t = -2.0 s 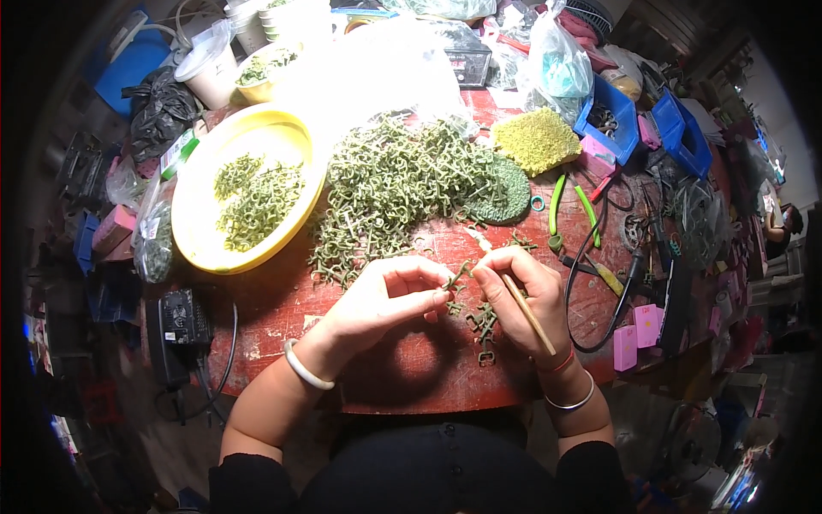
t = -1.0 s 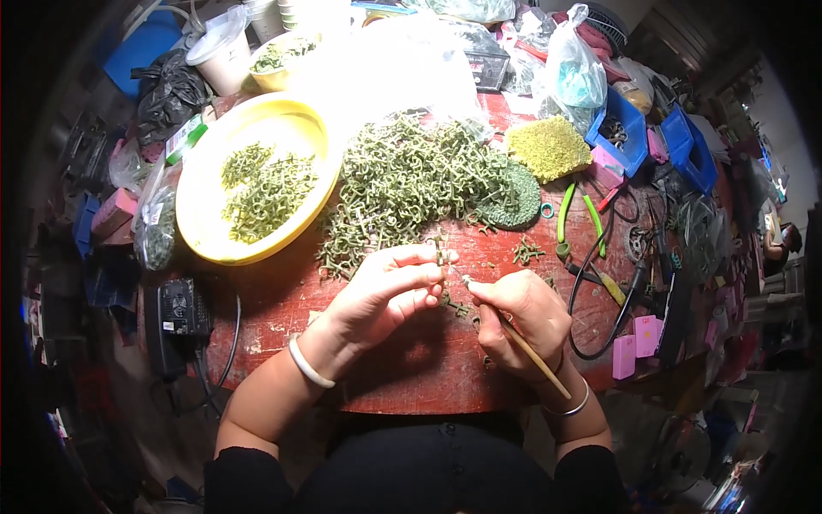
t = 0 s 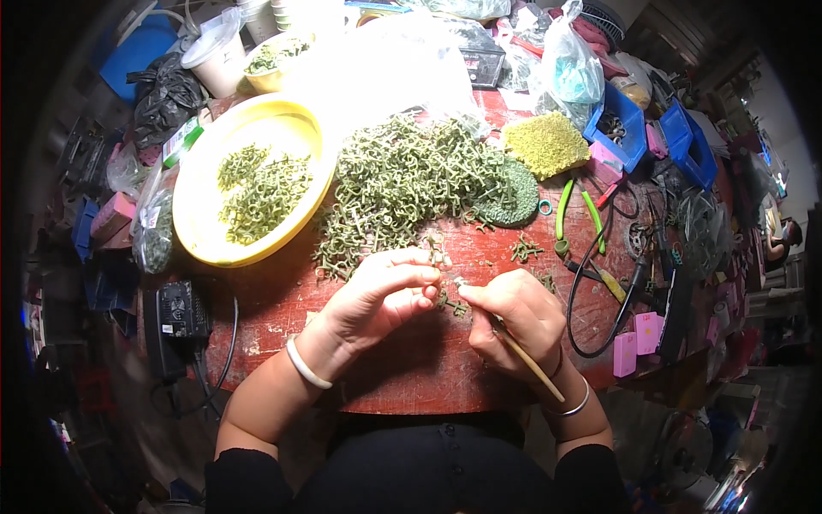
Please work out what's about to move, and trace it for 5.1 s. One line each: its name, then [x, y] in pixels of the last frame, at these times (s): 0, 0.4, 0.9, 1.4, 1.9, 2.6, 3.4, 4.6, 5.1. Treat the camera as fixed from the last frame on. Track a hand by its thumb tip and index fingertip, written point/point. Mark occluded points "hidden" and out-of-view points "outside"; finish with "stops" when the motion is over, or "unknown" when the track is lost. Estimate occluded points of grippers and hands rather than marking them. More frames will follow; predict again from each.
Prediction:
wooden-handled craft knife: [509, 339] [529, 334] [516, 338] [508, 341] [505, 343] [511, 344] [497, 349] [493, 347] [509, 340]
right hand: [476, 308]/[475, 289] [481, 303]/[485, 292] [471, 309]/[472, 293] [466, 308]/[467, 294] [464, 309]/[469, 295] [466, 317]/[466, 298] [455, 317]/[461, 295] [458, 314]/[460, 293] [467, 313]/[466, 293]

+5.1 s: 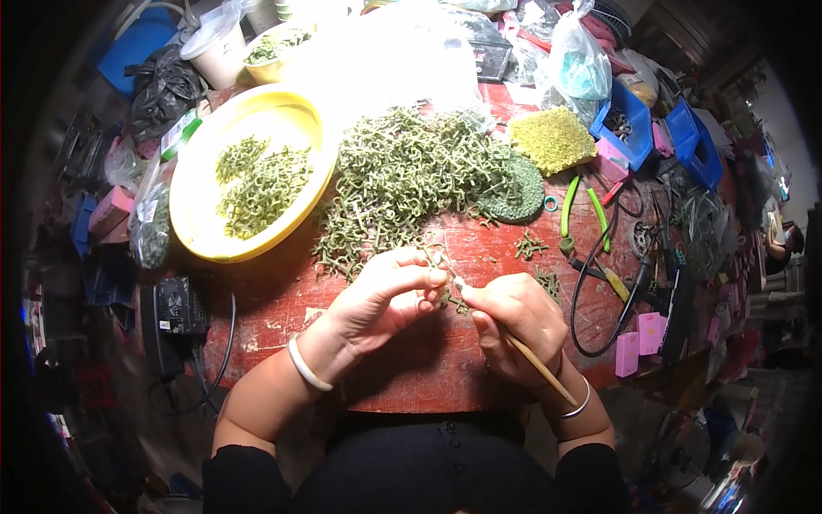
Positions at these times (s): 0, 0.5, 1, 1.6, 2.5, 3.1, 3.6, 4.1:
small green wax link: [438, 260] [435, 258] [432, 258] [432, 258] [455, 272] [448, 262] [446, 258] [440, 244]
wooden-handled craft knife: [514, 341] [509, 346] [509, 345] [507, 346] [568, 312] [595, 295] [592, 286] [579, 322]
black soldering iron: [642, 272] [642, 272] [642, 272] [642, 272] [646, 271] [587, 238] [579, 237] [545, 280]
left hand: [440, 277]/[443, 272] [441, 276]/[443, 272] [441, 275]/[442, 269] [439, 275]/[442, 271] [449, 291]/[451, 270] [445, 288]/[444, 266] [446, 282]/[442, 265] [442, 265]/[447, 240]
right hand: [471, 312]/[471, 291] [466, 313]/[467, 295] [465, 314]/[467, 292] [465, 313]/[466, 293] [637, 272]/[646, 275] [591, 252]/[601, 248] [583, 251]/[593, 248] [544, 295]/[569, 277]

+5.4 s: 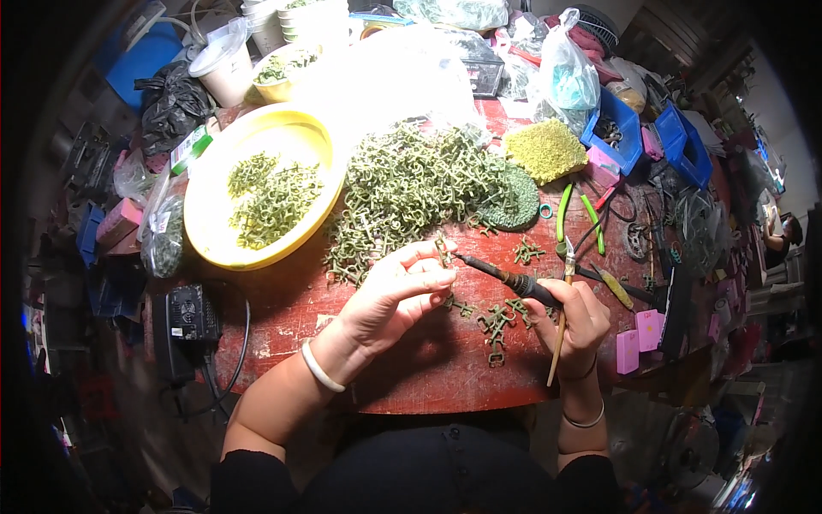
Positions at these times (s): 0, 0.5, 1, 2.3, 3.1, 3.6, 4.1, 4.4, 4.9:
small green wax link: [443, 253] [444, 255] [451, 261] [450, 265] stops
wooden-handled craft knife: [563, 319] [562, 319] [576, 321] [567, 323] [598, 316] [618, 321] [636, 326] [647, 328] [578, 277]
black soldering iron: [524, 285] [524, 284] [544, 285] [527, 293] [581, 260] [645, 251] [639, 263] stops
left hand: [446, 272]/[452, 247] [447, 276]/[452, 248] [449, 283]/[457, 252] [451, 289]/[463, 259] [450, 287]/[458, 258] [453, 293]/[459, 262] [450, 293]/[455, 264] [456, 293]/[464, 265] [454, 291]/[456, 262]
right hand: [524, 299]/[545, 283] [525, 299]/[547, 283] [540, 299]/[563, 281] [525, 308]/[550, 286] [576, 273]/[594, 266] [637, 270]/[648, 252] [634, 283]/[645, 269] [651, 271]/[634, 252] [529, 266]/[520, 251]

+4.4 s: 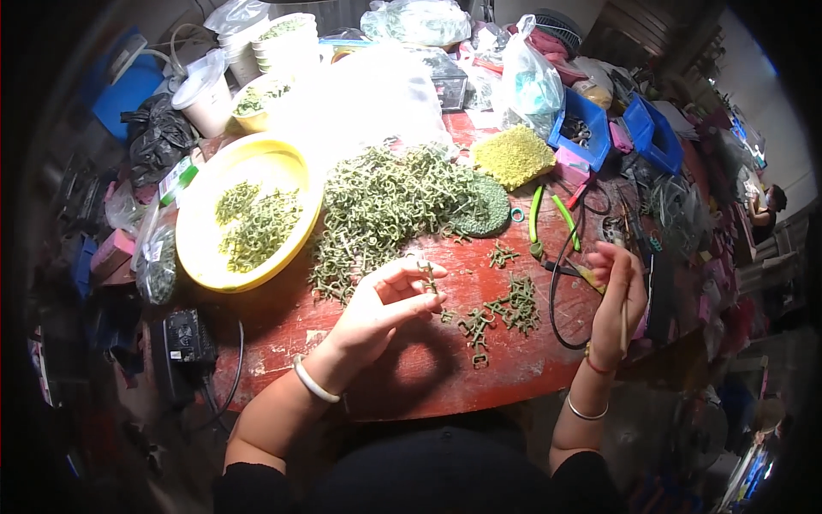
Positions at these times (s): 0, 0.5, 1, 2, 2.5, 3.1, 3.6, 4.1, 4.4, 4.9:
small green wax link: [428, 276] [426, 277] [425, 275] [429, 277] [427, 285] [439, 286] [447, 300] stops
wooden-handled craft knife: [624, 315] [545, 273] [517, 320] [493, 336] [501, 331] [522, 302] [530, 314] [532, 304] [531, 301] [536, 297]
left hand: [432, 300]/[437, 273] [429, 298]/[429, 271] [426, 292]/[415, 265] [425, 293]/[419, 266] [423, 299]/[419, 270] [434, 304]/[430, 286] [430, 307]/[445, 293] stops
right hand: [621, 259]/[603, 243] [496, 268]/[487, 255] [460, 300]/[460, 285] [447, 308]/[449, 285] [445, 314]/[444, 293] [478, 289]/[476, 275] [486, 300]/[475, 295] [486, 297]/[475, 293] [484, 295]/[474, 292] [487, 289]/[478, 288]

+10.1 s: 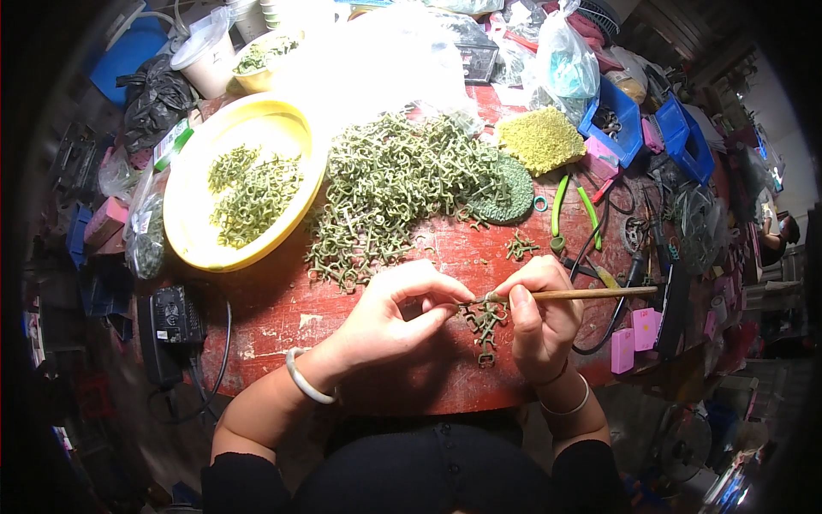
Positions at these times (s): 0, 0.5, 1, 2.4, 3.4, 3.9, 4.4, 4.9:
small green wax link: [467, 303] [468, 301] [467, 301] [451, 267] [442, 264] [436, 267] [438, 281] [443, 282]
wooden-handled craft knife: [569, 294] [567, 301] [566, 308] [573, 295] [549, 312] [486, 321] [487, 327] [496, 324]
left hand: [446, 310]/[465, 298] [449, 308]/[465, 295] [446, 308]/[464, 295] [442, 290]/[443, 267] [434, 288]/[438, 258] [438, 289]/[442, 271] [446, 295]/[447, 277] [441, 299]/[450, 269]

